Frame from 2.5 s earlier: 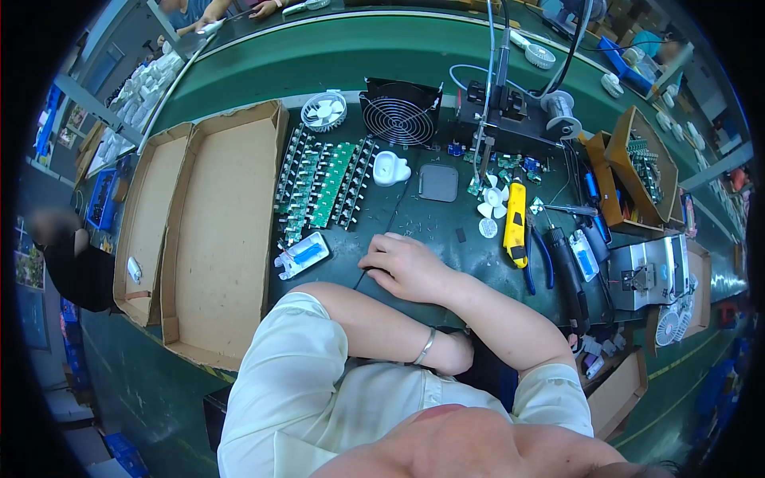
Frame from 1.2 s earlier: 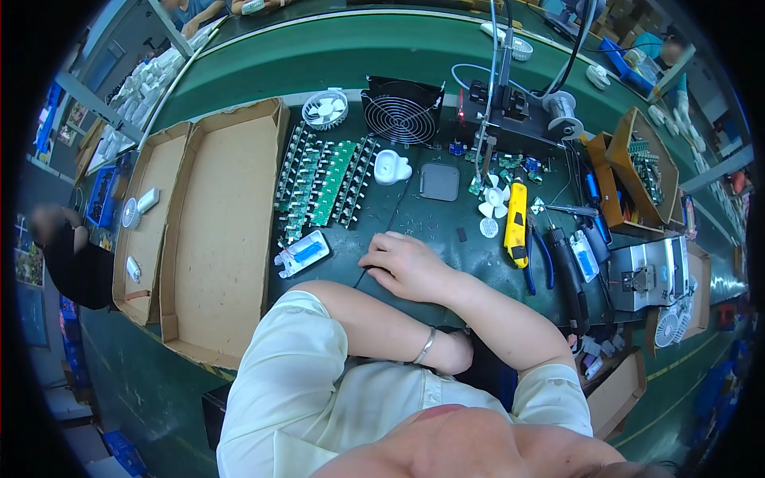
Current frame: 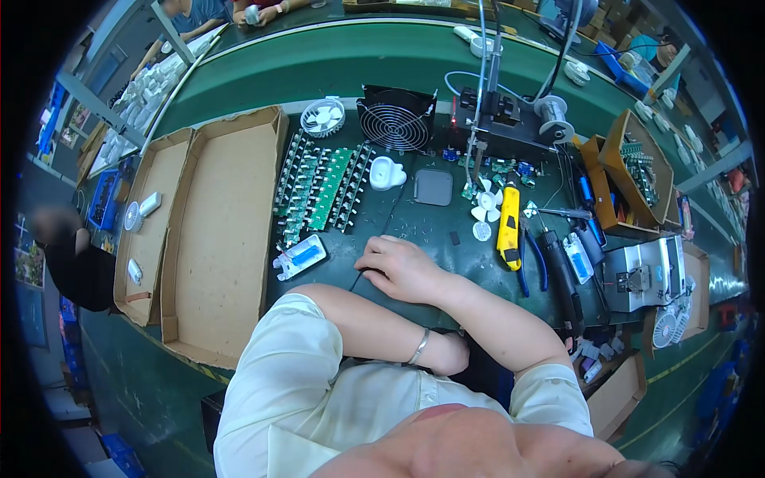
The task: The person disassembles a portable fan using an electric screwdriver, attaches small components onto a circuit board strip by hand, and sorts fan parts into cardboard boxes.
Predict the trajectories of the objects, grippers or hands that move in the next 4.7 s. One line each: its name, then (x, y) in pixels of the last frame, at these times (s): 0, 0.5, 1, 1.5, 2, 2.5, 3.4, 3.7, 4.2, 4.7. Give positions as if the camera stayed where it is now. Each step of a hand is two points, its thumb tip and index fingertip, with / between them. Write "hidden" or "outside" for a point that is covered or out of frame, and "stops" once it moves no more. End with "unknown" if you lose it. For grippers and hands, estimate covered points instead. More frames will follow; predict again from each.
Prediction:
white handheld fan: (141, 212) (141, 212) (141, 212) (140, 209) (142, 205) (145, 138) (518, 161) (562, 186) (423, 377) (444, 351)
white fan handle cover: hidden hidden hidden hidden hidden hidden (457, 197) (473, 223) (405, 361) (432, 372)
left hand: (442, 369)/(445, 362) (412, 330)/(428, 317) (154, 206)/(154, 208) (159, 192)/(141, 200) (161, 202)/(157, 199) (176, 168)/(182, 144) (467, 181)/(460, 144) (485, 201)/(479, 158) (410, 349)/(402, 308) (452, 370)/(451, 334)
right hand: (371, 275)/(365, 269) (373, 274)/(365, 268) (369, 272)/(362, 268) (369, 266)/(362, 263) (369, 263)/(362, 260) (368, 264)/(361, 262) (374, 279)/(369, 275) (373, 274)/(368, 266) (448, 255)/(439, 246) (594, 323)/(570, 314)

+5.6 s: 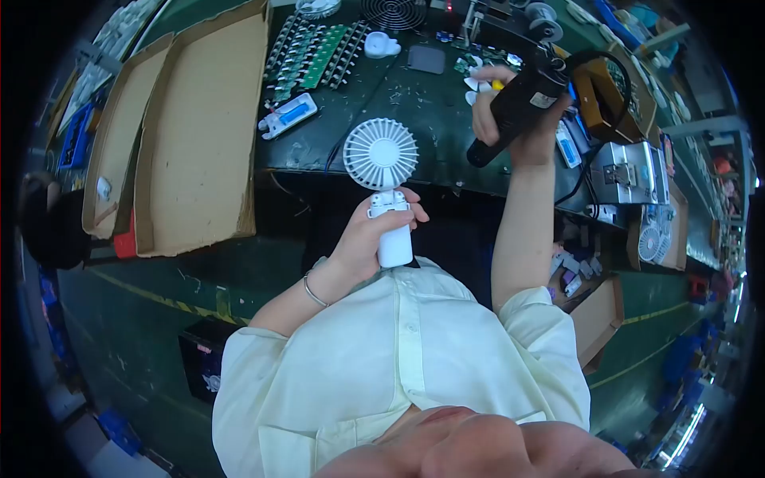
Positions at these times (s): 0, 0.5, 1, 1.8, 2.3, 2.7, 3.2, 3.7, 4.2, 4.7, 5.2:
white handheld fan: (385, 185) (407, 184) (415, 189) (410, 189) (419, 188) (418, 173) (426, 160) (400, 184) (394, 184) (387, 173) (386, 162)
white fan handle cover: hidden hidden hidden hidden hidden hidden (439, 195) (445, 176) (451, 157) (457, 139) (472, 131)
black electric screwdriver: (522, 104) (517, 251) (515, 251) (535, 259) (544, 249) (588, 167) (555, 160) stops
left hand: (408, 214)/(414, 197) (430, 216)/(433, 202) (435, 220)/(433, 208) (434, 218)/(436, 208) (440, 215)/(441, 204) (413, 183)/(438, 177) (412, 184)/(419, 165) (412, 196)/(414, 181) (409, 195)/(408, 182) (389, 174)/(398, 165) (397, 180)/(411, 170)
right hand: (587, 108)/(479, 74) (541, 264)/(531, 215) (531, 268)/(516, 228) (544, 272)/(546, 232) (567, 264)/(562, 227) (603, 166)/(598, 162) (423, 208)/(446, 184) (411, 226)/(430, 209) (404, 224)/(422, 201) (439, 154)/(464, 126) (405, 179)/(410, 154)

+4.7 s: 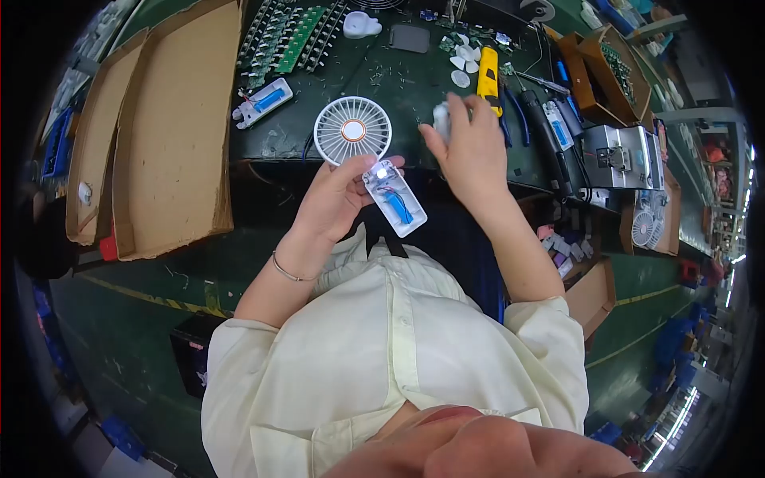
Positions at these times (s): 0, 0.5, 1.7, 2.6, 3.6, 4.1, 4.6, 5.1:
white handheld fan: (367, 159) (371, 135) (298, 125) (335, 134) (338, 175) (342, 174) (373, 164) (386, 174)
white fan handle cover: (442, 121) (459, 112) (426, 127) (369, 178) (361, 221) hidden hidden hidden
black electric screwdriver: (546, 141) (546, 141) (546, 141) (546, 141) (571, 157) (548, 182) (511, 236) (512, 263)
left hand: (370, 160)/(379, 149) (378, 166)/(394, 154) (323, 132)/(341, 115) (364, 153)/(361, 128) (376, 193)/(390, 162) (397, 190)/(403, 175) (409, 197)/(414, 182) (421, 213)/(428, 196)
right hand: (423, 137)/(450, 107) (387, 164)/(392, 137) (429, 149)/(443, 122) (407, 201)/(408, 169) (647, 158)/(604, 111) (620, 236)/(522, 130) (559, 288)/(499, 204) (520, 294)/(498, 250)

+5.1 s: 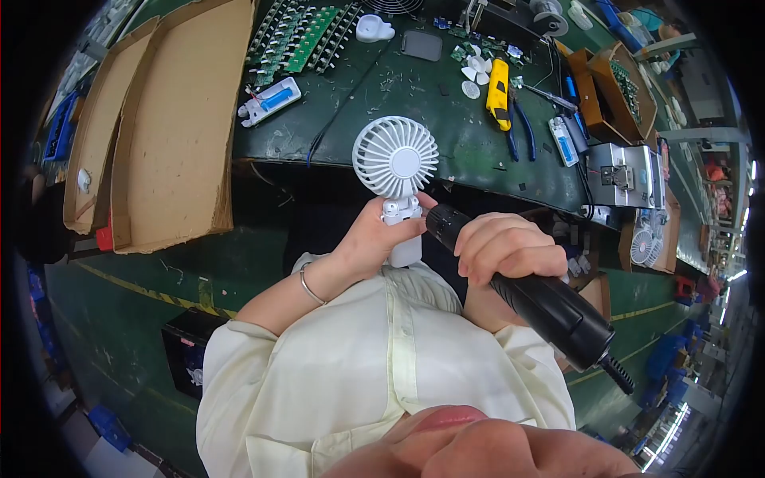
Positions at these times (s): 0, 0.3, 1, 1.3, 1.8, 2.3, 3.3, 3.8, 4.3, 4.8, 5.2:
white handheld fan: (399, 185) (402, 183) (411, 192) (363, 151) outside outside stops
black electric screwdriver: (524, 283) (519, 293) (509, 285) (595, 195) (571, 169) (558, 160) stops
white plastic fan blade: (477, 71) (477, 71) (477, 71) (477, 71) (477, 71) (477, 71) (477, 71) (477, 71) (477, 71) (472, 65) (419, 136)
left hand: (426, 224)/(434, 207) (424, 215)/(432, 204) (429, 225)/(436, 222) (409, 213)/(396, 158) (327, 6)/outside (395, 215)/(398, 212) (346, 240)/(347, 227) (348, 258)/(336, 259) (351, 251)/(345, 250) (343, 253)/(337, 254) (319, 244)/(326, 242)
right hand: (528, 313)/(507, 268) (487, 287)/(511, 279) (502, 296)/(503, 271) (631, 242)/(612, 182) (581, 176)/(567, 168) (583, 176)/(563, 163) (393, 250)/(390, 245) (401, 263)/(396, 261) (405, 253)/(403, 253) (465, 76)/(489, 69) (404, 172)/(414, 166)

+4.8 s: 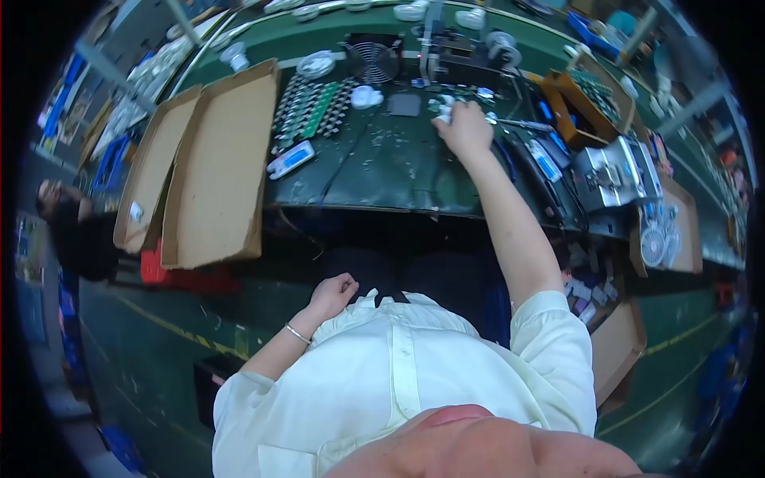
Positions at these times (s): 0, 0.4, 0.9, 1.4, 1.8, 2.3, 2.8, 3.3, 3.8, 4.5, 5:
white plastic fan blade: (446, 112) (396, 172) (276, 326) hidden hidden hidden hidden hidden hidden hidden hidden
left hand: (356, 286)/(351, 288) (331, 273)/(338, 273) (262, 326)/(268, 321) (261, 314)/(262, 309) (379, 279)/(374, 252) (388, 279)/(392, 258) (398, 272)/(401, 259) (403, 264)/(401, 262) (393, 262)/(392, 258) (386, 277)/(384, 278) (385, 275)/(382, 278)
right hand: (438, 122)/(457, 112) (383, 200)/(389, 194) (354, 258)/(352, 248) (397, 254)/(400, 245) (411, 266)/(418, 267) (428, 284)/(437, 291) (427, 273)/(429, 274) (419, 265)/(419, 261) (409, 266)/(409, 259) (408, 293)/(402, 299) (453, 302)/(445, 308)

